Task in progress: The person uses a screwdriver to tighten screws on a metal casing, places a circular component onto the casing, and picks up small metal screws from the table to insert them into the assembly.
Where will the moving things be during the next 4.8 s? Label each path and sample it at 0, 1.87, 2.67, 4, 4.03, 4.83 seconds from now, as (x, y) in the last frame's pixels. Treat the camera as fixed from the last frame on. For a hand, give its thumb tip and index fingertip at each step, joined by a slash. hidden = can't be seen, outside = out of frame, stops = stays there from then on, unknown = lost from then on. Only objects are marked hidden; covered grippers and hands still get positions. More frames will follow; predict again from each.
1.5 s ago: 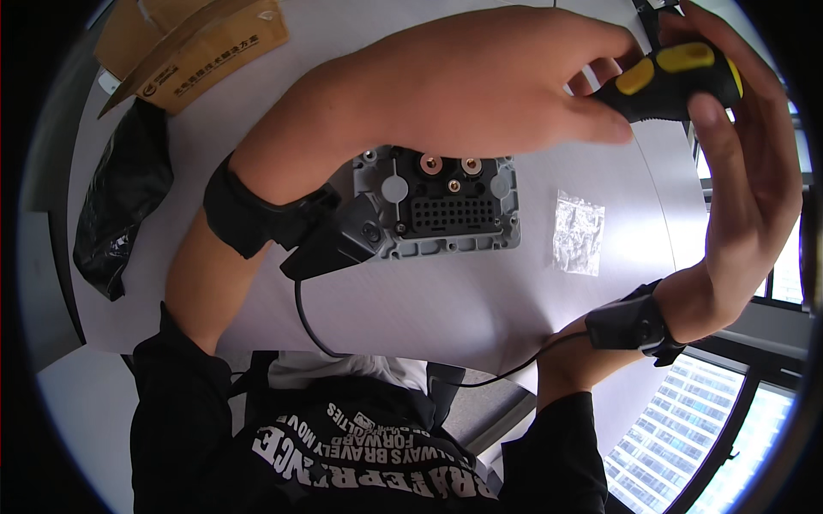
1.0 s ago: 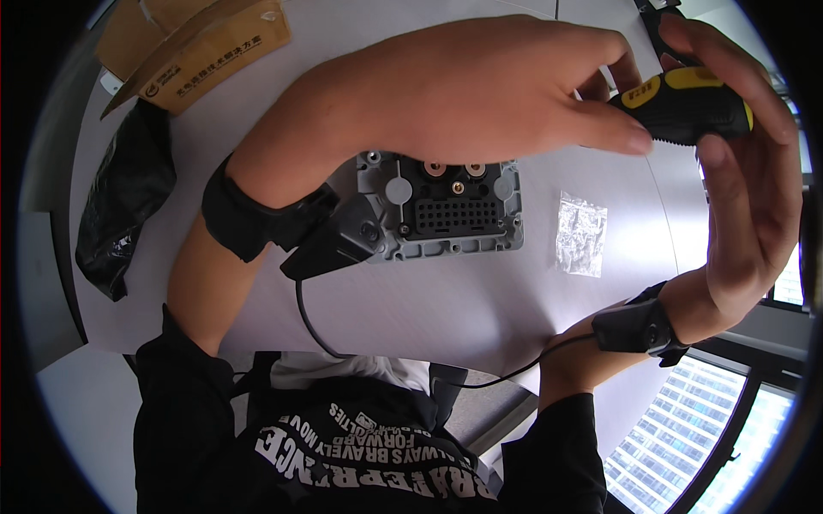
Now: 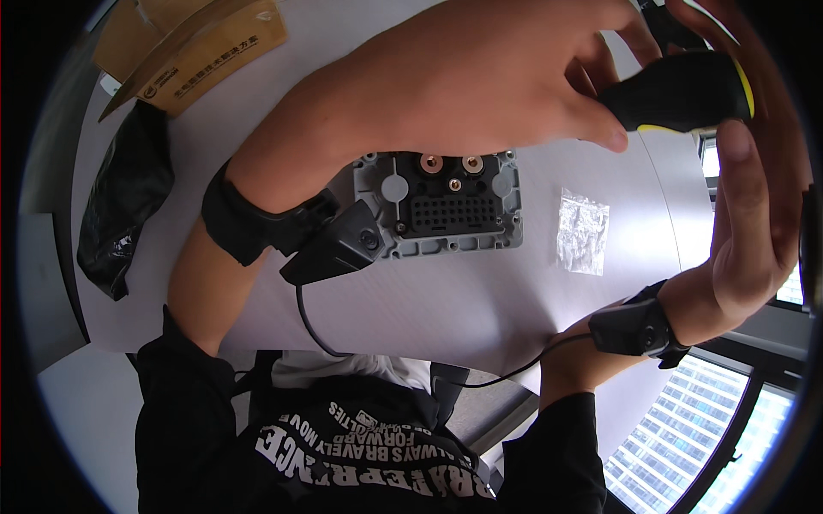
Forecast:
left hand: (634, 149)/(630, 79) (646, 154)/(636, 94) (652, 167)/(634, 84) (616, 172)/(617, 100) (617, 180)/(624, 105) (630, 155)/(615, 100)

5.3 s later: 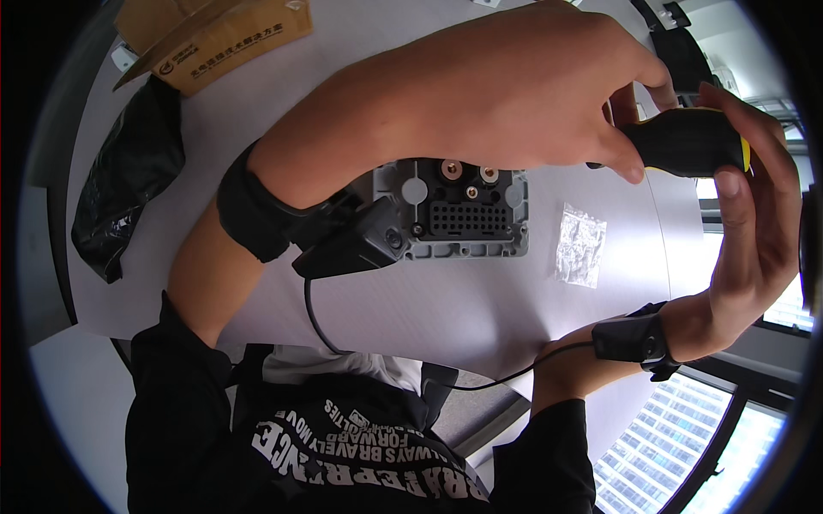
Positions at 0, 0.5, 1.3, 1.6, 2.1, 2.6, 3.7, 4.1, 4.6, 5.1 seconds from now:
black and yellow screwdriver: (669, 143) (656, 197) (647, 137) (645, 147) (617, 116) (637, 120) (598, 144) (610, 144) (604, 154) (614, 167)
gray metal casing with black connector insert: (455, 203) (455, 203) (462, 197) (467, 201) (459, 198) hidden (461, 201) (466, 202) (467, 202) (478, 200)
left hand: (651, 163)/(652, 115) (502, 179)/(543, 117) (443, 232)/(456, 131) (452, 235)/(464, 136) (442, 236)/(453, 135) unknown
right hand: (731, 172)/(728, 102) (701, 245)/(705, 200) (750, 104)/(681, 60) (742, 147)/(663, 54) (640, 64)/(598, 55) (755, 105)/(687, 26) (770, 119)/(704, 165) (735, 101)/(711, 151) (737, 106)/(700, 157) (746, 137)/(700, 161)

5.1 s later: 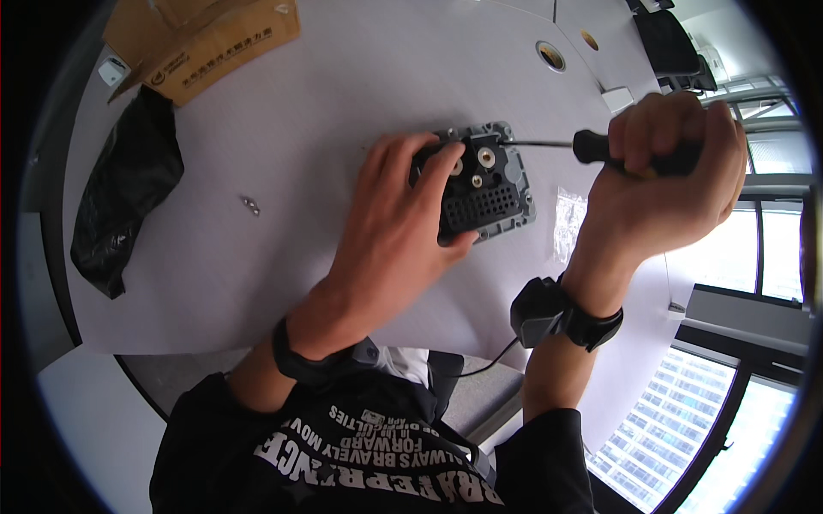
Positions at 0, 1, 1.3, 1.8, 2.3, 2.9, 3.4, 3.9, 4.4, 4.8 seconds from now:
black and yellow screwdriver: (597, 148) (582, 105) (577, 95) (593, 115) (587, 105) (575, 92) (590, 110) (592, 113) stops
left hand: (450, 224)/(458, 141) (448, 226)/(454, 142) (455, 228)/(469, 123) (452, 228)/(456, 129) (451, 232)/(460, 140) stops
right hand: (724, 112)/(679, 137) (719, 64)/(672, 93) (708, 44)/(661, 56) (738, 96)/(688, 69) (724, 63)/(684, 82) (719, 53)/(670, 37) (734, 88)/(692, 66) (734, 101)/(694, 67) (734, 109)/(698, 67) (733, 111)/(699, 72)

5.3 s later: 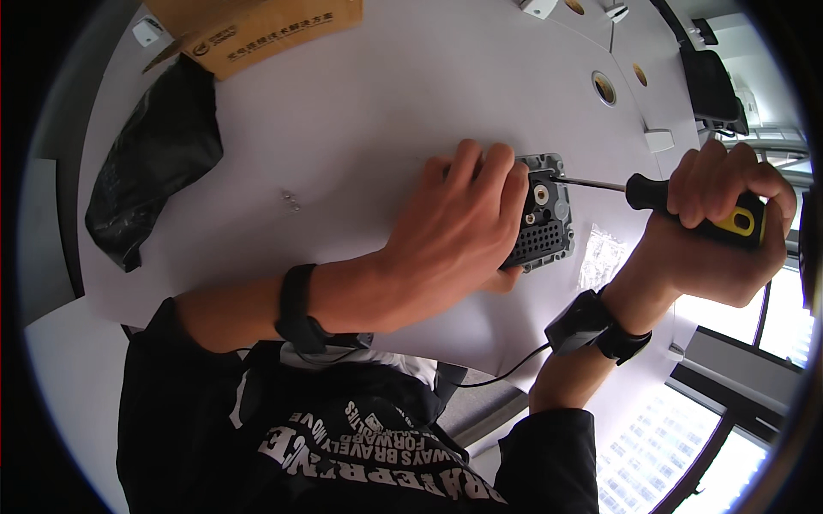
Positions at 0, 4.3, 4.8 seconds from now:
gray metal casing with black connector insert: (527, 217) (494, 216) (494, 216)
left hand: (496, 257)/(514, 166) (458, 168)/(473, 158) (440, 167)/(459, 158)

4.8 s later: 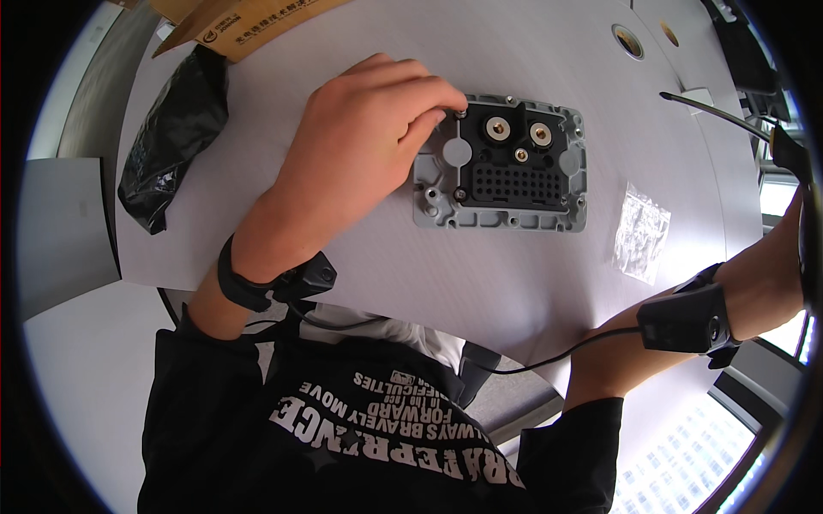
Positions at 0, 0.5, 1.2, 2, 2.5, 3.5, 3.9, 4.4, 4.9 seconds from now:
black and yellow screwdriver: hidden (669, 64) (606, 53) outside outside outside outside outside outside
left hand: (435, 105)/(452, 93) (439, 114)/(460, 92) (435, 111)/(452, 98) (442, 107)/(461, 75) (579, 68)/outside outside (596, 2)/outside outside (640, 36)/(602, 1)

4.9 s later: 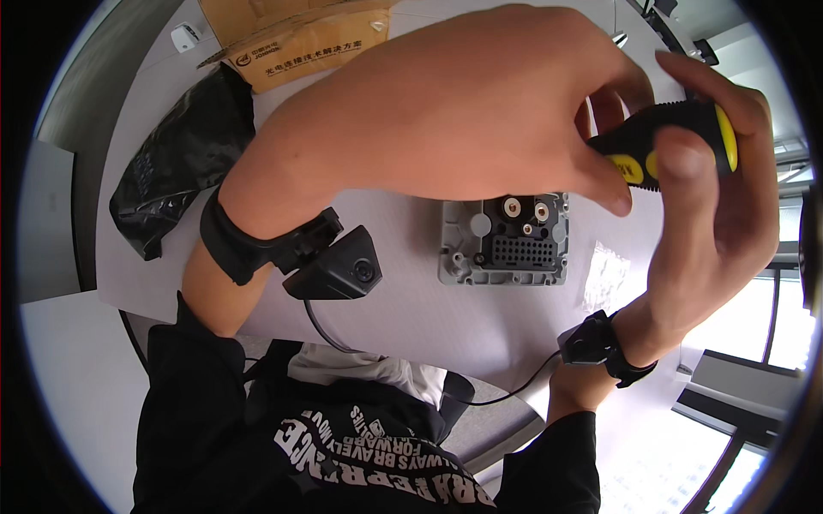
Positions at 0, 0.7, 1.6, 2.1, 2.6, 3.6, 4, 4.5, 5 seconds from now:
black and yellow screwdriver: (646, 145) (650, 137) (647, 153) (644, 142) (640, 135) (644, 164) (643, 176) (641, 173) (648, 156)
left hand: (638, 188)/(613, 136) (639, 179)/(646, 108) (606, 187)/(635, 106) (638, 193)/(675, 104) (599, 174)/(624, 112) (598, 202)/(604, 131) (592, 211)/(604, 146) (601, 214)/(604, 156) (635, 274)/(651, 160)
right hand: (673, 135)/(677, 56) (697, 174)/(699, 60) (665, 201)/(691, 84) (661, 182)/(678, 70) (690, 187)/(700, 73) (666, 191)/(680, 100) (680, 217)/(685, 114) (659, 193)/(674, 111) (664, 182)/(689, 84)

